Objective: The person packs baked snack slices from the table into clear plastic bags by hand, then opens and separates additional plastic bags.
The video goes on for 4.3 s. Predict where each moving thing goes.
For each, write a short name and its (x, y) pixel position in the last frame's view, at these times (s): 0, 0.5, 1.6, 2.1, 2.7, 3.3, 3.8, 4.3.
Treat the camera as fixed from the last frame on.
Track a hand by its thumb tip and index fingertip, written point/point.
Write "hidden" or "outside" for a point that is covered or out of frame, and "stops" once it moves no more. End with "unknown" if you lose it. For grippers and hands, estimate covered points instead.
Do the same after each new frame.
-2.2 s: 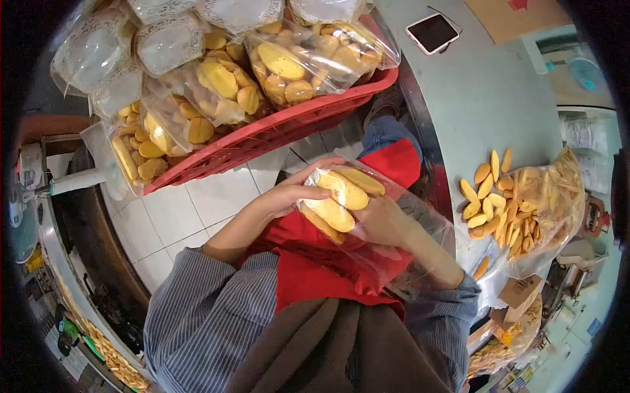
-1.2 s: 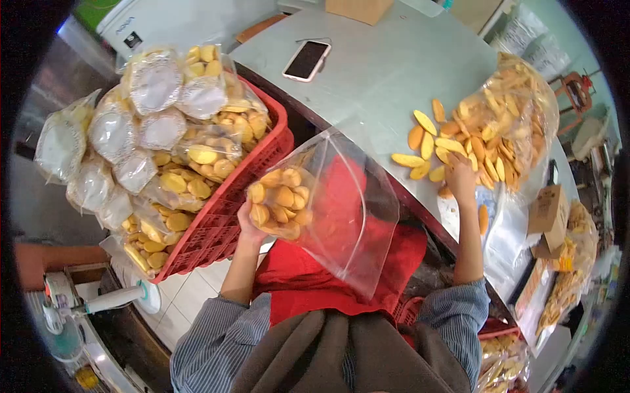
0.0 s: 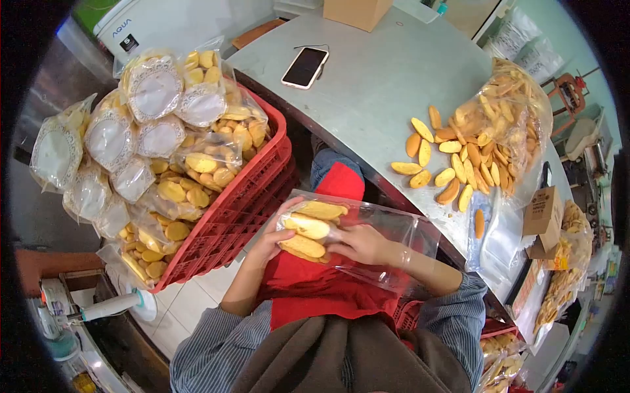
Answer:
clear plastic zip bag: (352, 241) (314, 247) (310, 225) (330, 246) (343, 253) (288, 245) (319, 221) (324, 268)
oval baked snack slice: hidden (450, 169) (376, 232) (325, 249) (317, 244) hidden hidden hidden
oval baked snack slice: hidden hidden hidden hidden hidden (455, 163) (379, 228) (323, 267)
left hand: (293, 232)/(301, 197) (243, 219)/(266, 203) (245, 231)/(253, 196) (271, 247)/(282, 209) (282, 249)/(293, 211) (230, 206)/(247, 190) (251, 223)/(260, 192) (278, 208)/(300, 222)
right hand: (334, 249)/(324, 234) (448, 179)/(450, 161) (400, 228)/(390, 222) (346, 254)/(337, 242) (315, 252)/(307, 244) (456, 171)/(462, 164) (394, 225)/(386, 211) (331, 282)/(328, 258)

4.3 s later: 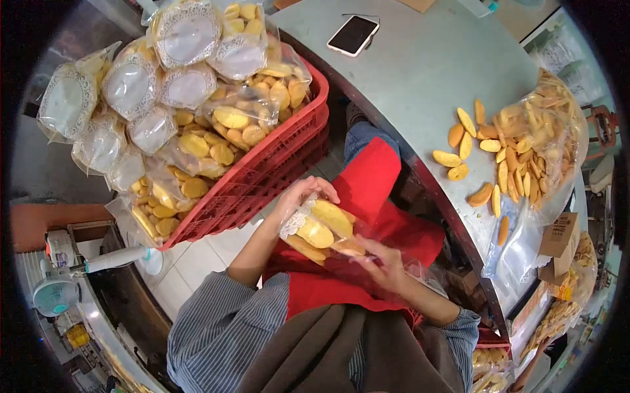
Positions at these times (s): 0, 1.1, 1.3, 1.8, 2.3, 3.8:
clear plastic zip bag: (349, 248) (351, 260) (355, 264) (363, 248) (372, 238) (380, 232)
oval baked snack slice: (348, 247) (344, 264) hidden hidden hidden hidden
left hand: (311, 176)/(332, 195) (310, 196)/(336, 211) (314, 203)/(341, 213) (306, 197)/(329, 177) (328, 199)/(333, 181) (319, 202)/(328, 176)
right hand: (354, 263)/(355, 238) (342, 272)/(350, 261) (343, 271)/(349, 263) (349, 251)/(348, 241) (342, 250)/(357, 228) (380, 233)/(373, 205)

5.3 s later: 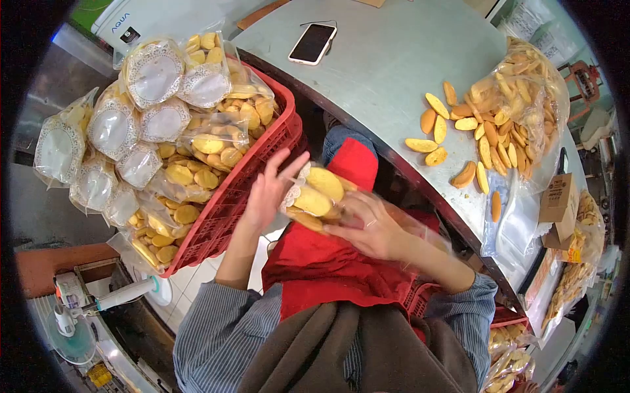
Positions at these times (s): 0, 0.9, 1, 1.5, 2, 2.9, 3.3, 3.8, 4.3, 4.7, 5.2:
clear plastic zip bag: (359, 214) (357, 242) (359, 241) (363, 212) (356, 207) (377, 173) (379, 182) (381, 183) (380, 192) (376, 190) (373, 184)
oval baked snack slice: hidden hidden hidden hidden hidden (507, 156) (504, 144) hidden hidden hidden hidden
oval baked snack slice: hidden hidden hidden hidden hidden hidden hidden (511, 122) (437, 197) (377, 197) (372, 176)
left hand: (265, 170)/(290, 150) (305, 216)/(308, 191) (299, 216)/(302, 189) (294, 193)/(296, 177) (284, 179)/(293, 174) (301, 158)/(312, 149) (307, 161)/(316, 152) (311, 161)/(318, 153) (311, 162)/(319, 154) (310, 167)/(315, 156) (299, 167)/(311, 162)
right hand: (349, 237)/(330, 222) (328, 259)/(337, 220) (345, 258)/(343, 228) (533, 114)/(540, 100) (507, 107)/(512, 105) (507, 165)/(509, 152) (496, 139)/(508, 130) (506, 132)/(509, 117) (440, 203)/(433, 191) (417, 192)/(420, 186) (472, 121)/(468, 106)

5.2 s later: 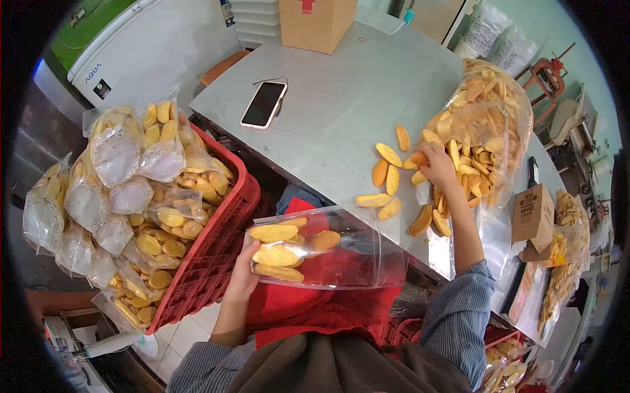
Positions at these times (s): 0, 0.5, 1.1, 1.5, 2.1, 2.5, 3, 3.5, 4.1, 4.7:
clear plastic zip bag: (325, 248) (319, 245) (316, 271) (323, 259) (322, 259) (315, 255) (320, 267) (325, 253) (326, 252) (321, 266)
oval baked snack slice: (323, 241) (313, 240) (317, 284) (319, 269) (318, 268) (313, 263) (317, 276) (322, 257) (321, 257) (319, 270)
oval baked snack slice: (419, 159) (421, 237) (324, 262) (320, 249) (319, 248) (313, 245) (322, 258) (321, 238) (321, 239) (319, 251)
oval baked snack slice: hidden hidden hidden (425, 158) (408, 245) (401, 268) (313, 288) (318, 274) (317, 274) (316, 285)
oval baked snack slice: hidden hidden hidden hidden hidden hidden hidden hidden (457, 161) (351, 247)
left hand: (252, 240)/(264, 232) (237, 236)/(253, 227) (257, 248)/(264, 233) (253, 245)/(260, 233) (247, 241)/(259, 234) (246, 234)/(257, 227) (265, 238)/(274, 224) (250, 234)/(263, 228) (250, 234)/(264, 228) (257, 238)/(268, 230)
right hand: (426, 164)/(421, 149) (419, 253)/(424, 237) (351, 265)/(349, 251) (429, 161)/(433, 149) (416, 246)/(409, 238) (403, 267)/(399, 253) (335, 302)/(325, 291) (443, 150)/(448, 138) (457, 165)/(459, 157) (361, 262)/(354, 243)

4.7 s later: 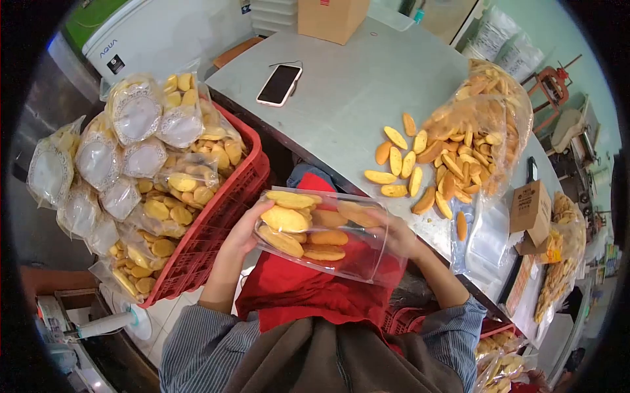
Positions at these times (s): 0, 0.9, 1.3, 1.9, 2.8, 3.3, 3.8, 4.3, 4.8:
clear plastic zip bag: (330, 234) (333, 222) (336, 223) (335, 222) (327, 221) (331, 220) stops
oval baked snack slice: (360, 214) (341, 202) (342, 203) (339, 199) (348, 230) (350, 230) (351, 227) (361, 226) (343, 217)
oval baked snack slice: hidden hidden (461, 154) (475, 167) (307, 235) (304, 233) (303, 234) (309, 237) (304, 234)
left hand: (270, 201)/(280, 197) (263, 198)/(275, 196) (266, 198)/(279, 196) (261, 203)/(274, 200) (295, 217)/(290, 199) (313, 225)/(292, 203) (311, 226)/(292, 206) (317, 230)/(288, 205) (315, 230)/(290, 201)
right hand: (369, 230)/(363, 211) (471, 128)/(476, 121) (462, 144)/(462, 135) (473, 174)/(474, 168) (316, 260)/(339, 218) (314, 260)/(332, 221) (339, 255)/(356, 233) (361, 243)/(371, 228) (330, 251)/(331, 231)

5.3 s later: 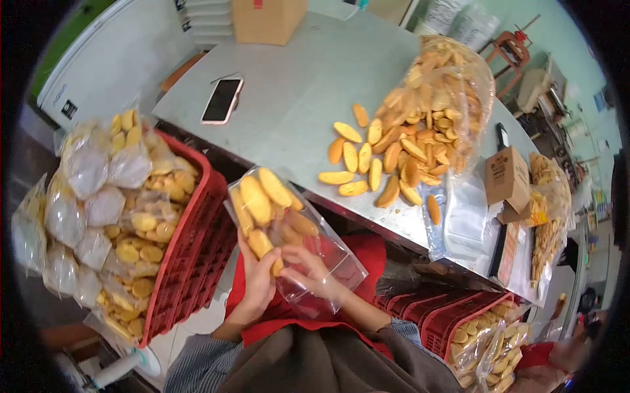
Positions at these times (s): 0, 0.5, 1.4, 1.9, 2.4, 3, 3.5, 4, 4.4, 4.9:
clear plastic zip bag: (293, 238) (265, 218) (275, 224) (296, 229) (296, 231) (297, 228) (298, 225) (292, 247) (298, 253) (292, 262)
oval baked snack slice: (302, 224) (267, 193) (284, 206) (298, 211) (291, 209) (290, 205) (289, 203) (297, 219) (300, 229) hidden
oval baked snack slice: hidden hidden (296, 238) (295, 234) (281, 236) (282, 236) (282, 235) (296, 259) (295, 274) hidden
oval baked snack slice: hidden hidden hidden hidden hidden hidden (449, 138) (334, 255) (299, 251) (294, 274)
left hand: (278, 252)/(245, 225) (250, 230)/(219, 216) (275, 245)/(230, 230) (265, 259)/(242, 234) (281, 265)/(277, 219) unknown
right hand: (283, 272)/(279, 249) (449, 131)/(456, 124) (305, 240)/(294, 222) (311, 231)/(310, 203) (367, 206)/(350, 202) (434, 119)/(439, 120) (455, 137)/(451, 137) (339, 258)/(327, 244) (317, 247)/(294, 237) (308, 269)/(286, 243)

